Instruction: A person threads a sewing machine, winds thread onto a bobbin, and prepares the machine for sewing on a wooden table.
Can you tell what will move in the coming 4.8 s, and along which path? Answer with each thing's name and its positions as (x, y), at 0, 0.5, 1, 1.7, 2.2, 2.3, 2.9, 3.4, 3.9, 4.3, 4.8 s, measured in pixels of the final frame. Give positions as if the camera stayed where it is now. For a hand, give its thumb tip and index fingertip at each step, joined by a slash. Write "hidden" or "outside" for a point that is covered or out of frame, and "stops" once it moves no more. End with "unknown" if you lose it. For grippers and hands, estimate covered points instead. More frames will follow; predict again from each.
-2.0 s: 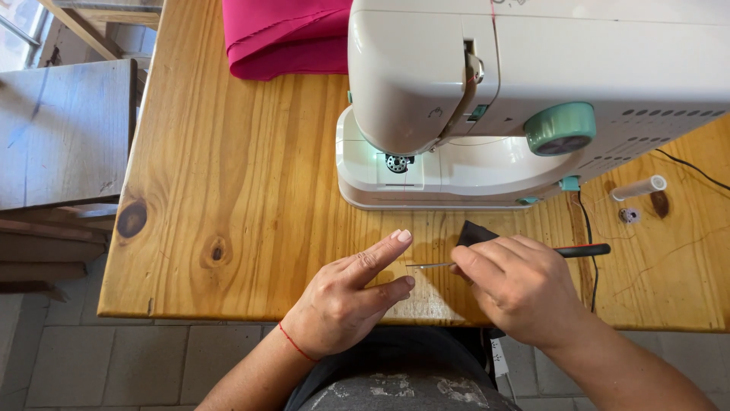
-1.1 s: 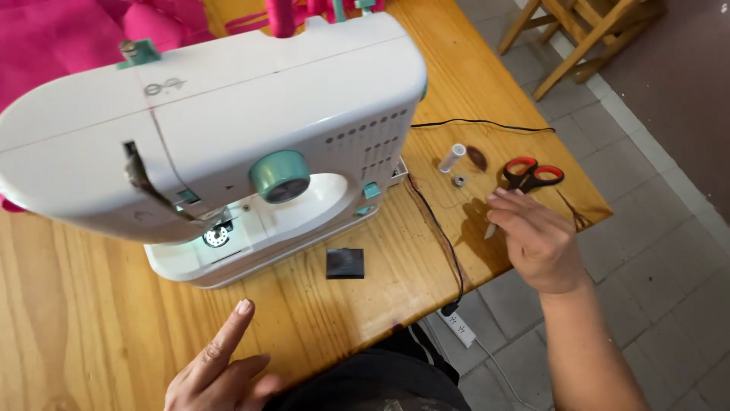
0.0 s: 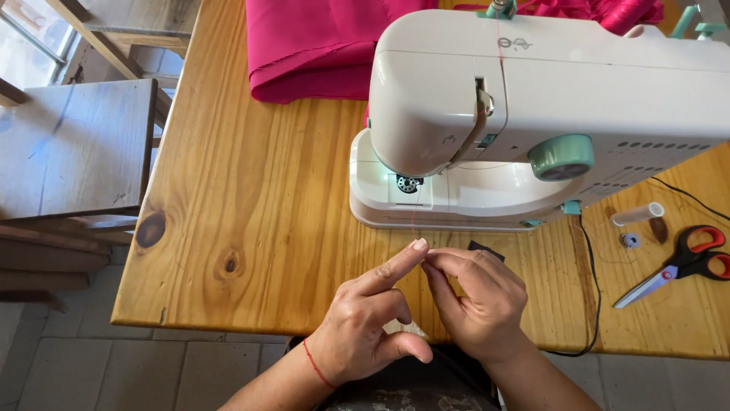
thin pink thread strand: (420, 245) (430, 255) (414, 285) (408, 204) (422, 232) (425, 232) (436, 210) (433, 203) (435, 199) (424, 174) (424, 173)
left hand: (426, 356)/(400, 324) (413, 260)/(429, 259) (394, 287)/(395, 300) (357, 233)/(362, 240) (408, 241)/(411, 248) (414, 239)/(416, 248) (425, 221)/(426, 223) (414, 204)/(420, 212) (422, 201)/(430, 204) (419, 194)/(418, 179) (414, 184)/(406, 181)
right hand: (428, 258)/(428, 261) (432, 266)/(427, 262) (420, 289)/(429, 303) (469, 146)/(485, 120) (427, 245)/(427, 227) (425, 251)/(429, 228) (446, 206)/(444, 213) (449, 230)/(440, 205) (448, 228)/(435, 202) (444, 202)/(421, 176) (438, 193)/(422, 182)

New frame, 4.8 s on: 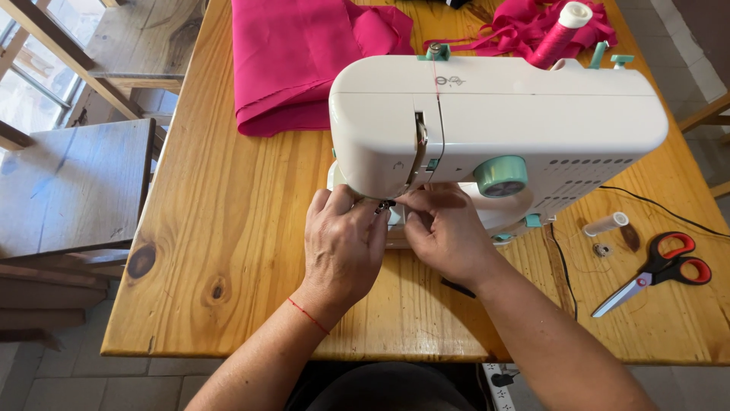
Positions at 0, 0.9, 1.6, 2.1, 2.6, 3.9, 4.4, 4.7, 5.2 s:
thin pink thread strand: (394, 201) (396, 202) (397, 201) (397, 201) (398, 201) (399, 196) (397, 197) (395, 197) (355, 188)
left hand: (386, 211)/(378, 209) (385, 211)/(377, 211) (385, 211)/(376, 212) (386, 212)/(377, 213) (384, 213)/(373, 222) (364, 202)/(354, 182) (367, 201)/(364, 183) (360, 196)/(357, 185) (297, 179)/(298, 178)
right hand: (407, 219)/(392, 210) (410, 209)/(402, 210) (411, 210)/(402, 209) (413, 210)/(406, 211) (411, 211)/(406, 214) (409, 206)/(406, 210) (405, 203)/(400, 208) (409, 206)/(405, 210) (404, 205)/(407, 212)

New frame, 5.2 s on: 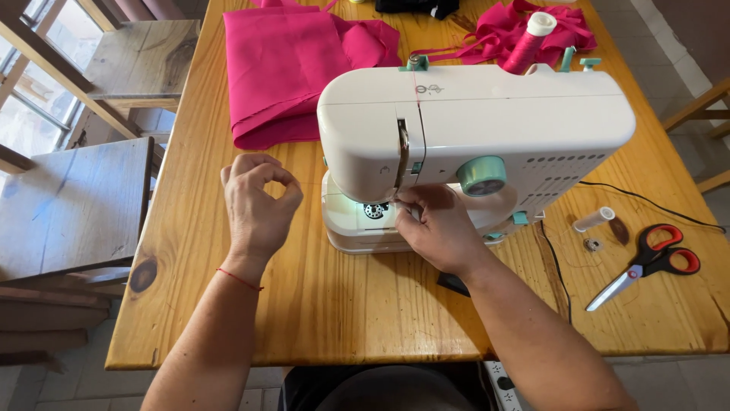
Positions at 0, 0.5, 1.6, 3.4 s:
left hand: (292, 189)/(293, 188) (278, 190)/(277, 190) (329, 208)/(339, 184) (254, 200)/(264, 193)
right hand: (396, 209)/(399, 216) (408, 204)/(416, 224) (449, 294)/(423, 259) unknown

